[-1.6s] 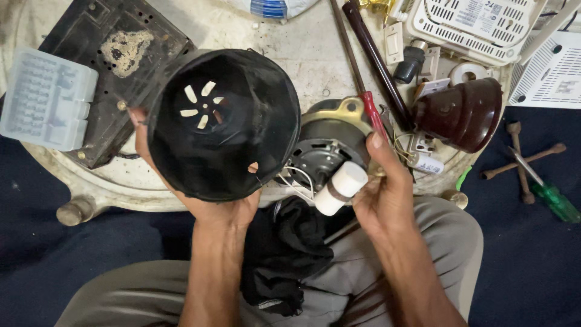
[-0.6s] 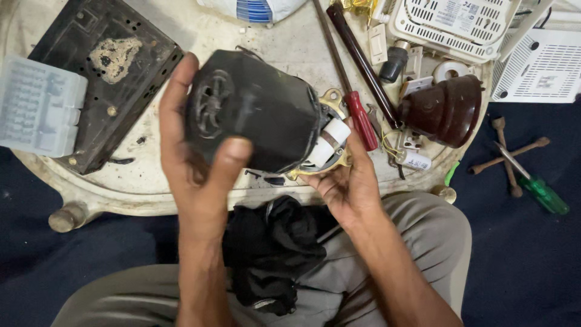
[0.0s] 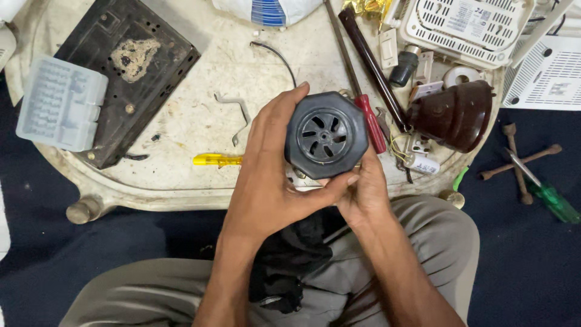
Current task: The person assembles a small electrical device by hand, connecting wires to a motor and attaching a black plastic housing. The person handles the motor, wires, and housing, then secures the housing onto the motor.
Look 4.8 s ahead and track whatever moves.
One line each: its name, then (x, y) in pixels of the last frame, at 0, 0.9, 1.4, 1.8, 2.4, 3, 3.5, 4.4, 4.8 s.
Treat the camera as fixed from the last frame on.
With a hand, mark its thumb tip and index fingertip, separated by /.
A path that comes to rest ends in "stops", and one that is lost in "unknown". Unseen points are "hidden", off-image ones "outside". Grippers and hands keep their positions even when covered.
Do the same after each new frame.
black plastic vented housing: (326, 134) (320, 131) (330, 137) (327, 139) (334, 156) (335, 153) (336, 152) (286, 112) (293, 117)
electric motor with brass flange and capacitor: (334, 174) (337, 169) (344, 170) (346, 107) (330, 120) (330, 113) (328, 113) (348, 125) (352, 130)
left hand: (349, 181)/(301, 92) (341, 175)/(298, 91) (350, 183)/(312, 92) (347, 182)/(310, 99) (354, 205)/(327, 116) (351, 209)/(319, 108) (349, 207)/(318, 108) (237, 123)/(281, 110) (244, 121)/(286, 110)
right hand: (360, 131)/(335, 126) (362, 129)/(338, 124) (380, 132)/(341, 133) (354, 142)/(349, 125) (356, 160)/(354, 124) (361, 164)/(353, 123) (385, 131)/(354, 123) (412, 142)/(401, 95) (333, 173)/(378, 98)

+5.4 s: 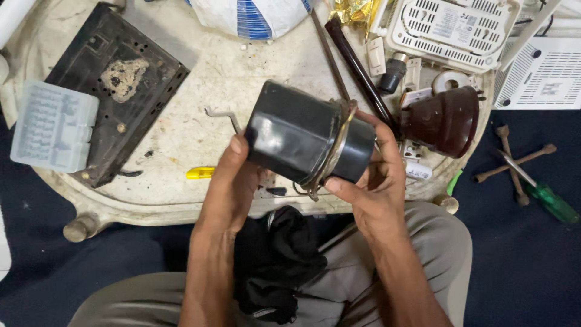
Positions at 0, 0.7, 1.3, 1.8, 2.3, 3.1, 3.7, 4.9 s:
black plastic vented housing: (292, 133) (268, 143) (290, 150) (301, 160) (251, 146) (257, 149) (264, 145) (272, 126)
electric motor with brass flange and capacitor: (348, 150) (325, 158) (358, 149) (364, 151) (344, 149) (344, 157) (332, 160) (322, 165)
left hand: (235, 136)/(266, 112) (252, 136)/(279, 130) (300, 176)/(247, 106) (335, 192)/(253, 117) (231, 151)/(227, 117) (222, 141)/(249, 123) (248, 137)/(281, 131) (249, 136)/(295, 128)
right hand: (326, 184)/(356, 112) (297, 197)/(356, 122) (366, 172)/(350, 124) (378, 165)/(346, 151) (383, 154)/(348, 143) (369, 174)/(354, 116) (317, 199)/(385, 128) (291, 205)/(354, 119)

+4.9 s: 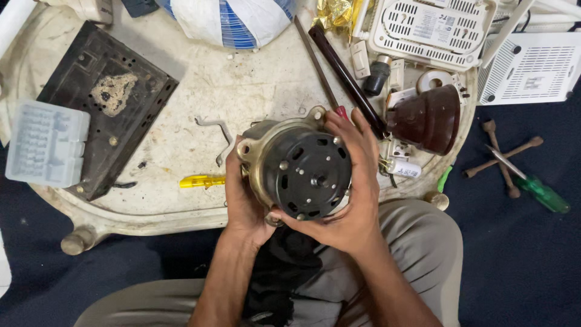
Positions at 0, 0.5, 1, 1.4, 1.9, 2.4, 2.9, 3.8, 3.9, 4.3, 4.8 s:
black plastic vented housing: (257, 134) (273, 139) (260, 154) (201, 151) (277, 177) (270, 159) (227, 148) (244, 143) (242, 144) (229, 144) (226, 141)
electric motor with brass flange and capacitor: (302, 171) (316, 188) (358, 146) (339, 153) (334, 142) (316, 161) (292, 161) (292, 160) (290, 162) (288, 158) (289, 156)
left hand: (235, 144)/(280, 134) (245, 143)/(301, 149) (211, 141)/(265, 133) (190, 182)/(149, 129) (321, 223)/(255, 135) (310, 192)/(229, 125) (220, 150)/(212, 138) (226, 141)/(220, 132) (226, 140)/(220, 130) (204, 135)/(234, 131) (197, 133)/(231, 128)
right hand: (275, 211)/(331, 126) (284, 231)/(339, 141) (372, 176)/(360, 150) (311, 192)/(351, 132) (291, 188)/(339, 126) (277, 186)/(316, 134) (270, 193)/(313, 129) (264, 191)/(302, 125) (264, 195)/(298, 128) (288, 173)/(302, 132) (310, 162)/(313, 129)

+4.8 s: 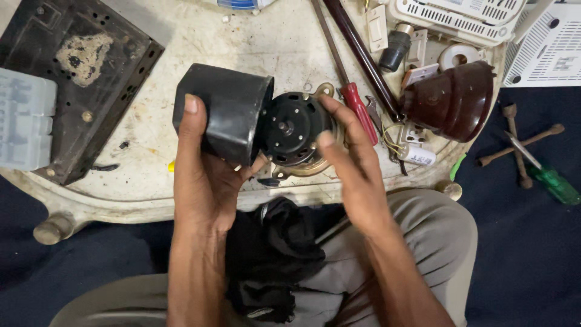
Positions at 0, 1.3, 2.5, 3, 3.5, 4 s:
black plastic vented housing: (224, 113) (226, 116) (246, 118) (288, 127) (321, 148) (329, 154)
electric motor with brass flange and capacitor: (298, 132) (298, 136) (309, 136) (335, 134) (348, 118) (323, 102)
left hand: (190, 101)/(229, 98) (191, 107)/(227, 98) (226, 117)/(215, 99) (329, 167)/(252, 91) (348, 191)/(290, 107) (345, 206)/(309, 114)
right hand: (323, 139)/(325, 101) (326, 146)/(334, 112) (336, 140)/(330, 111) (382, 122)/(336, 113) (342, 144)/(341, 114) (350, 162)/(358, 104)

